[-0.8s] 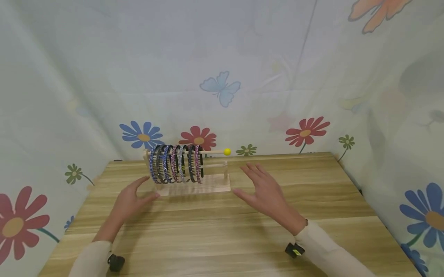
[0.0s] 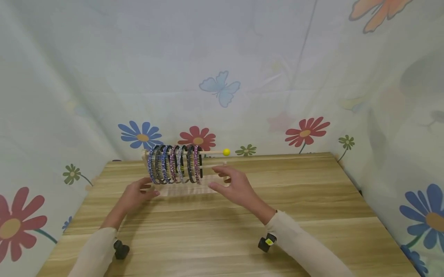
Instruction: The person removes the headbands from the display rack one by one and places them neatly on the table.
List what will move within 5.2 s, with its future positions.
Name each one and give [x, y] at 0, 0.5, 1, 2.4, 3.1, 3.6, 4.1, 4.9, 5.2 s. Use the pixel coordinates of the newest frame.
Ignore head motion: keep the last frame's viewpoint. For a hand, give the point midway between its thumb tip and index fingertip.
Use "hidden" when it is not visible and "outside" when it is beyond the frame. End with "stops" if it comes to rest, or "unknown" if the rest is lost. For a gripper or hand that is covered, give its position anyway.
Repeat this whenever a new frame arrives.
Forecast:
pink beaded headband: [198, 162] [198, 162] [197, 162] [204, 155] [207, 148] [209, 146] [217, 145] [236, 141] [247, 142]
right hand: [206, 175] [197, 174] [192, 173] [201, 165] [204, 162] [206, 162] [214, 159] [231, 154] [241, 153]

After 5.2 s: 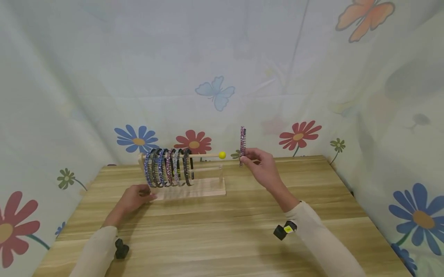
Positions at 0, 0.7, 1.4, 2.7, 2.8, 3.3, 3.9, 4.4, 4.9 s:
pink beaded headband: [243, 145] [271, 151] [296, 158] [317, 170] [317, 171] [320, 177] [322, 180] stops
right hand: [236, 155] [259, 158] [280, 160] [299, 168] [300, 169] [302, 173] [303, 178] [301, 178] [305, 168]

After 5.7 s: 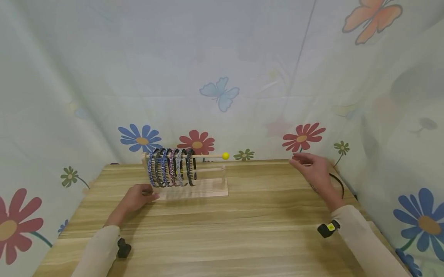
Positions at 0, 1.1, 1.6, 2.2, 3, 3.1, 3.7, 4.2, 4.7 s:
dark gray beaded headband: [191, 166] [191, 166] [191, 166] [191, 166] [191, 165] [191, 164] [199, 157] [199, 154] [205, 151]
right hand: [286, 157] [228, 166] [204, 173] [187, 176] [186, 176] [188, 175] [196, 168] [197, 166] [201, 163]

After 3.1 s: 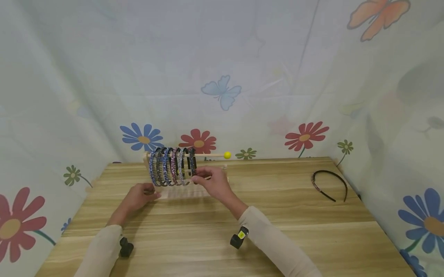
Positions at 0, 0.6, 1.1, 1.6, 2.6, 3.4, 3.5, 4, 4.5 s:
dark gray beaded headband: [193, 163] [200, 157] [201, 153] [207, 151] [229, 146] [249, 149] [251, 149] [268, 154] [282, 162]
right hand: [190, 174] [197, 168] [198, 165] [203, 162] [224, 153] [240, 153] [241, 154] [252, 154] [263, 159]

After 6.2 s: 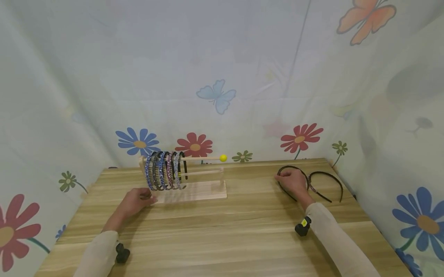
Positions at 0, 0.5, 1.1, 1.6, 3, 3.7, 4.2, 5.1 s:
right hand: [271, 176] [272, 179] [271, 178] [273, 173] [226, 166] [191, 177] [177, 178] [177, 177]

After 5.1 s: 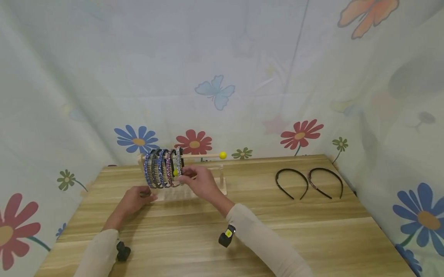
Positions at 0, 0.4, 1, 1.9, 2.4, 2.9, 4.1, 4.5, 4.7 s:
silver beaded headband: [179, 164] [184, 160] [190, 156] [205, 150] [217, 148] [228, 148] [248, 165] [253, 171] [255, 175]
right hand: [176, 175] [181, 170] [187, 166] [201, 158] [212, 155] [221, 154] [234, 162] [236, 167] [236, 169]

